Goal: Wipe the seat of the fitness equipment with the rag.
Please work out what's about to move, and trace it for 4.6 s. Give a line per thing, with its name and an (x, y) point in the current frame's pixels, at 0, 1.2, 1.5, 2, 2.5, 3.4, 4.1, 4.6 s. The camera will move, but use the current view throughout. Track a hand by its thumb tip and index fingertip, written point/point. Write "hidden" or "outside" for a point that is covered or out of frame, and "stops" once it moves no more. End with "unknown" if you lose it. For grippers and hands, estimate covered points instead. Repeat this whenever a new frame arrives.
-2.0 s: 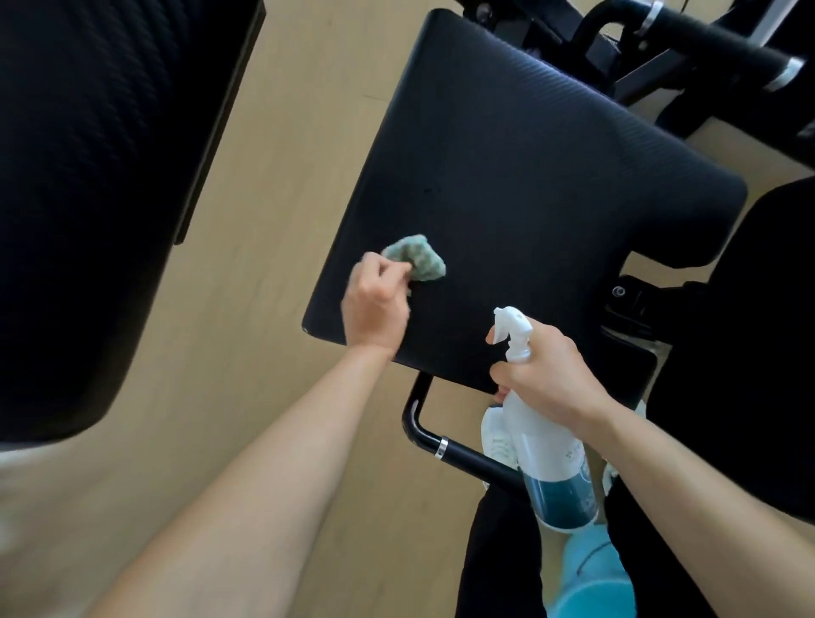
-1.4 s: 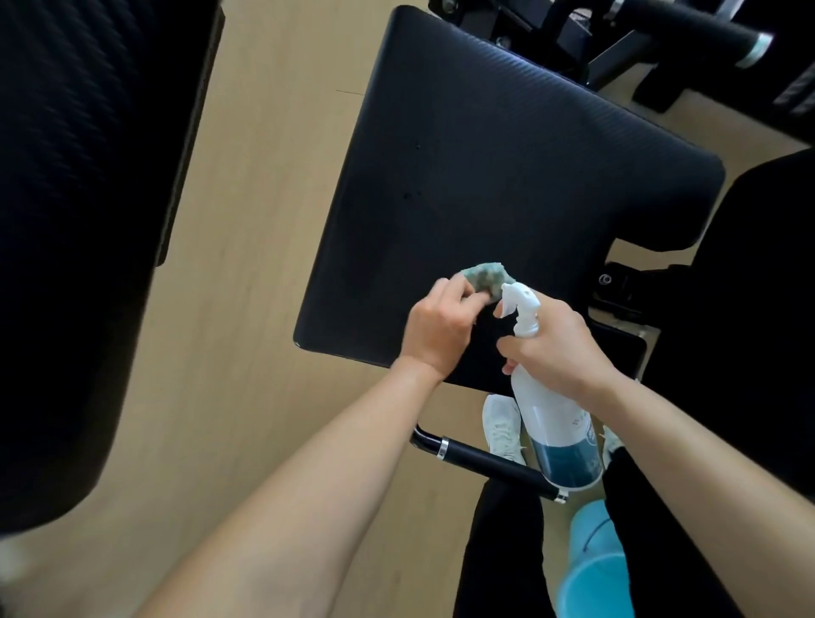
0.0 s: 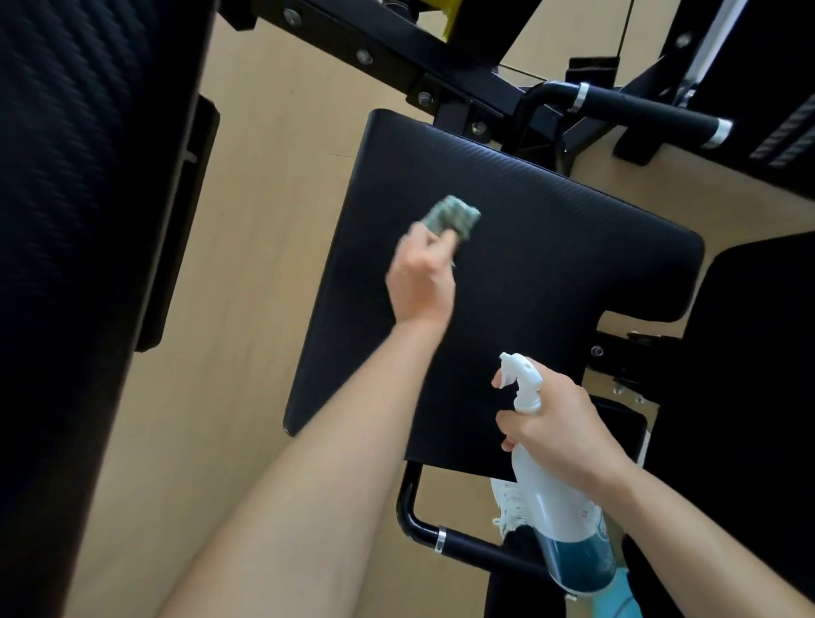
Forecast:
green striped rag: (452, 218) (540, 196) (530, 230) (507, 283) (488, 291) (487, 276) (437, 352) (444, 340)
white and teal spray bottle: (555, 487) (587, 400) (597, 385) (581, 394) (559, 416) (574, 392) (536, 388) (549, 374)
left hand: (435, 250)/(438, 249) (536, 185)/(529, 192) (507, 218)/(527, 230) (477, 272)/(496, 280) (460, 285)/(475, 288) (463, 269)/(418, 234) (411, 362)/(392, 351) (374, 343)/(360, 351)
right hand: (510, 423)/(498, 391) (565, 336)/(562, 302) (572, 323)/(561, 289) (545, 348)/(533, 329) (520, 366)/(495, 305) (539, 345)/(518, 290) (490, 356)/(466, 322) (505, 337)/(500, 303)

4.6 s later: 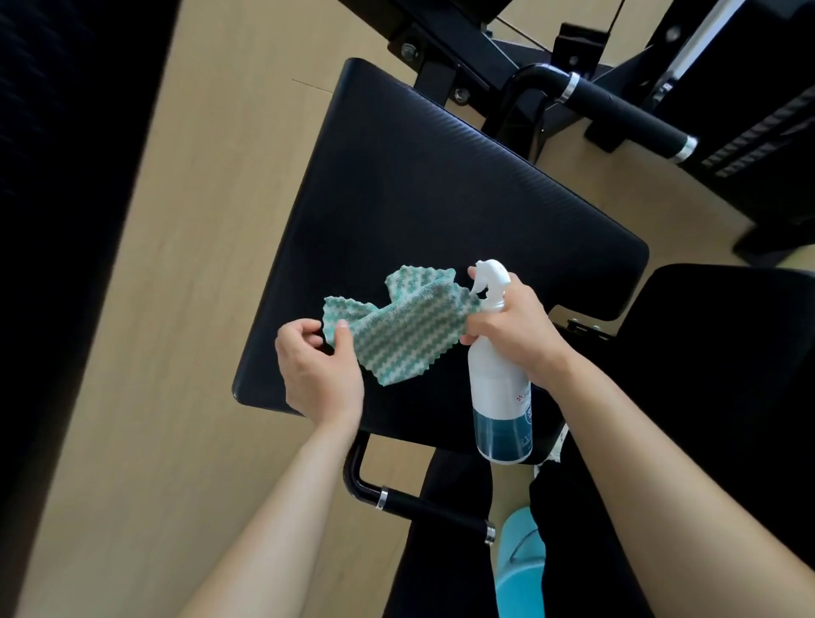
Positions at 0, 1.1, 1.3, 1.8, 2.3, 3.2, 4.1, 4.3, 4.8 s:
green striped rag: (405, 326) (354, 86) (324, 150) (258, 321) (282, 273) (295, 406) (263, 406) (229, 377) (312, 192)
white and teal spray bottle: (499, 370) (503, 332) (494, 356) (443, 435) (469, 448) (478, 456) (507, 466) (509, 450) (534, 393)
left hand: (334, 322)/(319, 328) (378, 108)/(345, 60) (331, 169)/(299, 146) (245, 335)/(240, 327) (275, 286)/(267, 261) (293, 394)/(275, 400) (317, 373)/(258, 383) (299, 336)/(241, 350) (412, 230)/(350, 196)
right hand: (463, 331)/(462, 296) (463, 274)/(460, 252) (451, 307)/(442, 286) (384, 400)/(370, 381) (424, 406)/(405, 387) (443, 410)/(429, 385) (471, 415)/(457, 389) (474, 401)/(460, 376) (505, 338)/(496, 310)

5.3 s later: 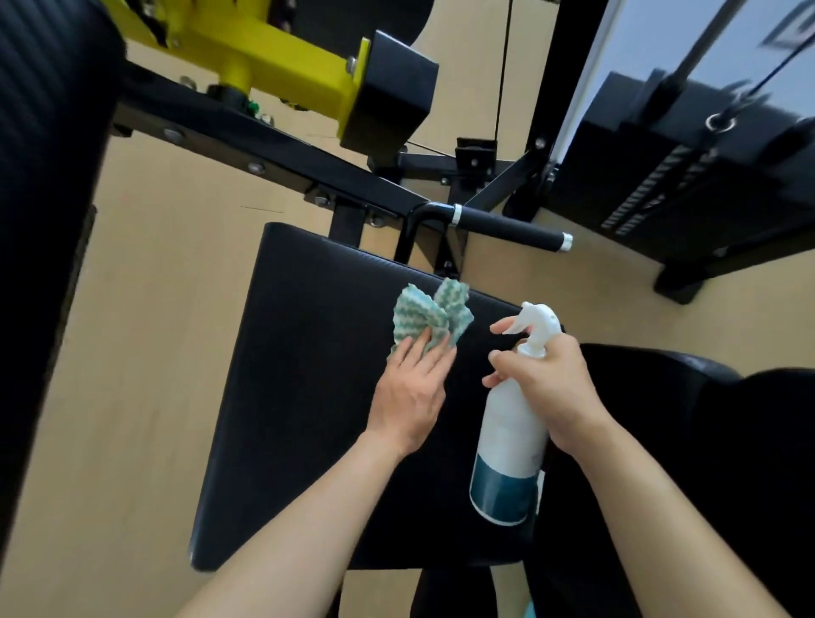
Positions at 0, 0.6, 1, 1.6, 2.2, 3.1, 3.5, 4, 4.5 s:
green striped rag: (430, 316) (476, 356) (471, 350) (441, 335) (515, 195) (514, 237) (532, 235) (507, 230) (559, 242)
white and teal spray bottle: (514, 423) (546, 311) (570, 336) (561, 345) (564, 418) (568, 423) (569, 419) (560, 419) (557, 429)
left hand: (436, 380)/(449, 346) (446, 387)/(464, 365) (442, 378)/(460, 357) (422, 333)/(429, 320) (501, 213)/(490, 201) (504, 240)/(512, 220) (518, 246)/(520, 224) (488, 231)/(493, 211) (540, 246)/(547, 232)
right hand: (498, 362)/(495, 339) (497, 266)/(502, 256) (544, 278)/(558, 265) (532, 271)/(546, 263) (553, 335)/(557, 317) (560, 347)/(563, 330) (565, 344)/(573, 329) (555, 343)/(560, 327) (548, 352)/(555, 336)

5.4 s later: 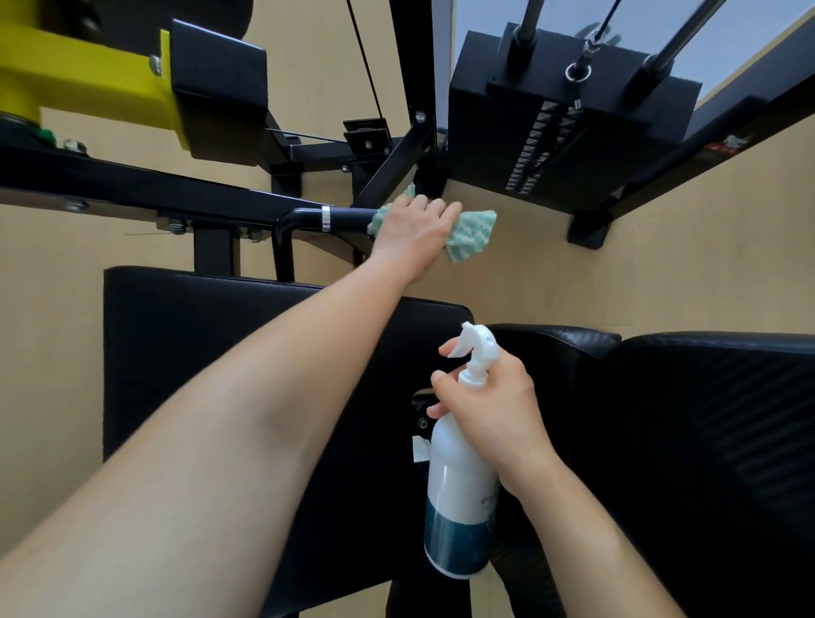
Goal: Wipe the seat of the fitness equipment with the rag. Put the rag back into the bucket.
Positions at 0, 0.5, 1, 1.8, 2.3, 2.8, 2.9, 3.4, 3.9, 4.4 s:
green striped rag: (455, 232) (362, 238) (354, 551) outside outside outside outside outside outside outside
white and teal spray bottle: (463, 459) (444, 544) outside outside outside outside outside outside outside outside
left hand: (435, 230)/(455, 197) (344, 281)/(362, 246) (307, 588)/(352, 533) outside outside outside outside outside outside outside
right hand: (442, 375)/(442, 355) (415, 422)/(412, 398) outside/(413, 588) outside outside outside outside outside outside outside

